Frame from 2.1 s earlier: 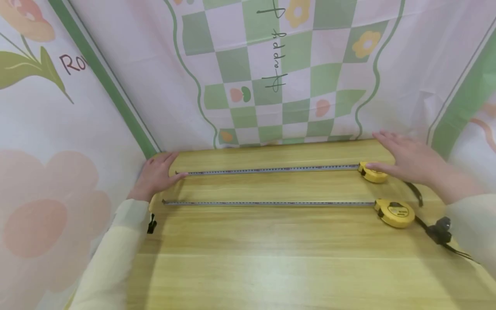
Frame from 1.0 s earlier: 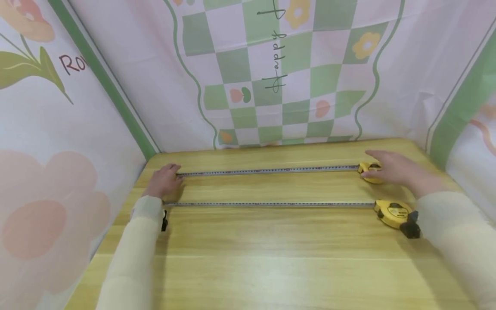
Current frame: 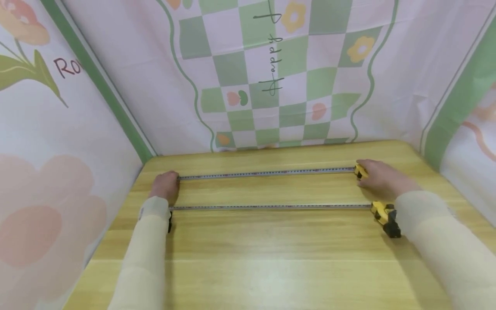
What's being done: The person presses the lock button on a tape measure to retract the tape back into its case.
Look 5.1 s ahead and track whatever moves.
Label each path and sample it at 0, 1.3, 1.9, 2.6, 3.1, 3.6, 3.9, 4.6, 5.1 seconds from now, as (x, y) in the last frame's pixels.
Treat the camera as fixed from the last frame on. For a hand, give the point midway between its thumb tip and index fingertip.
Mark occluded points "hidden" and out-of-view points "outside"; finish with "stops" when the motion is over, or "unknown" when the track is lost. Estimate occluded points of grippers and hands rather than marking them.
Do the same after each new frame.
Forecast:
yellow tape measure: (362, 171) (364, 172) (376, 165) (385, 161) (389, 156) (392, 151) stops
left hand: (189, 180) (185, 183) (184, 172) (182, 167) (179, 166) (174, 164) (170, 164) stops
right hand: (366, 171) (371, 170) (378, 163) (390, 160) (395, 155) (399, 149) (400, 148) (395, 153) (395, 160)

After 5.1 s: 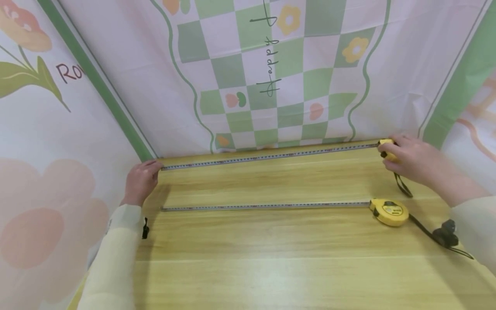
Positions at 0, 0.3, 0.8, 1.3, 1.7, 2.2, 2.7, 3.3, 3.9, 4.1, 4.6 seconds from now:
left hand: (170, 167) (170, 167) (173, 165) (175, 166) (176, 167) (176, 166) (182, 163) (186, 163) (190, 162) stops

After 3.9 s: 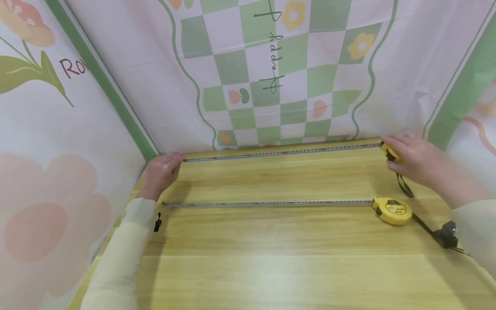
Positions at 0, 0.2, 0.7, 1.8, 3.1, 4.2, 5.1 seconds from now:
yellow tape measure: (390, 152) (388, 151) (388, 152) (384, 153) (377, 154) (375, 154) (369, 155)
left hand: (193, 158) (193, 158) (196, 158) (204, 158) (211, 158) (210, 158) (216, 158)
right hand: (395, 152) (394, 152) (393, 151) (389, 151) (381, 151) (378, 150) (373, 152)

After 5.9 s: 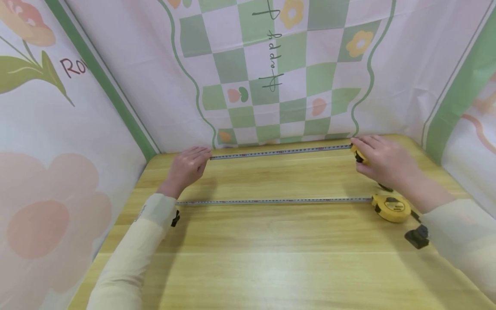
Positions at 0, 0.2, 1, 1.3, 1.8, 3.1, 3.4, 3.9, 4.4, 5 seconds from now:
yellow tape measure: (359, 153) (357, 154) (347, 156) (344, 155) (333, 155) (329, 157) (329, 157) (324, 157) (321, 158) (316, 159)
left hand: (221, 156) (222, 156) (224, 158) (224, 158) (224, 157) (235, 156) (238, 155) (244, 154) (246, 154) (248, 154)
right hand: (364, 152) (362, 152) (353, 155) (350, 154) (339, 152) (335, 154) (335, 154) (331, 155) (327, 154) (322, 156)

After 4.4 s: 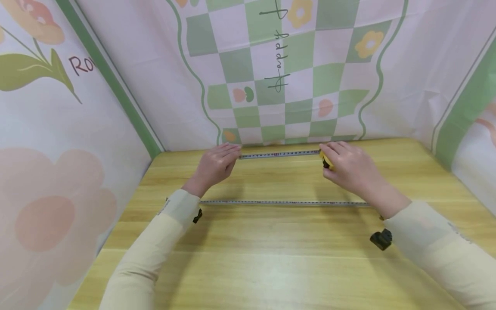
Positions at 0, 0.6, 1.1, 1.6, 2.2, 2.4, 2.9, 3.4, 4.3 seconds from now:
yellow tape measure: (326, 160) (322, 161) (318, 161) (315, 162) (310, 163) (310, 163) (305, 162) (301, 162) (298, 162)
left hand: (250, 155) (253, 155) (254, 155) (259, 155) (265, 156) (265, 156) (270, 156) (274, 156) (280, 155)
right hand: (333, 157) (328, 158) (326, 158) (323, 158) (320, 159) (319, 159) (314, 159) (309, 160) (306, 161)

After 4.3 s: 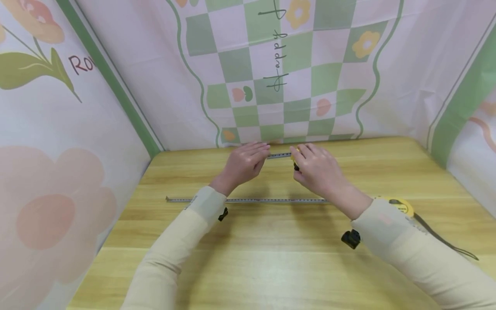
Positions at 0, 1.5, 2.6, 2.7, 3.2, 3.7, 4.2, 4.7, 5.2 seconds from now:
yellow tape measure: (297, 160) (288, 164) (286, 166) (286, 166) (285, 167) (282, 166) (282, 166) (288, 164) (285, 162)
left hand: (279, 153) (288, 155) (292, 157) (292, 157) (292, 158) (294, 167) (293, 167) (291, 166) (289, 163)
right hand: (305, 159) (296, 162) (295, 163) (295, 164) (294, 164) (291, 166) (289, 167) (291, 160) (299, 153)

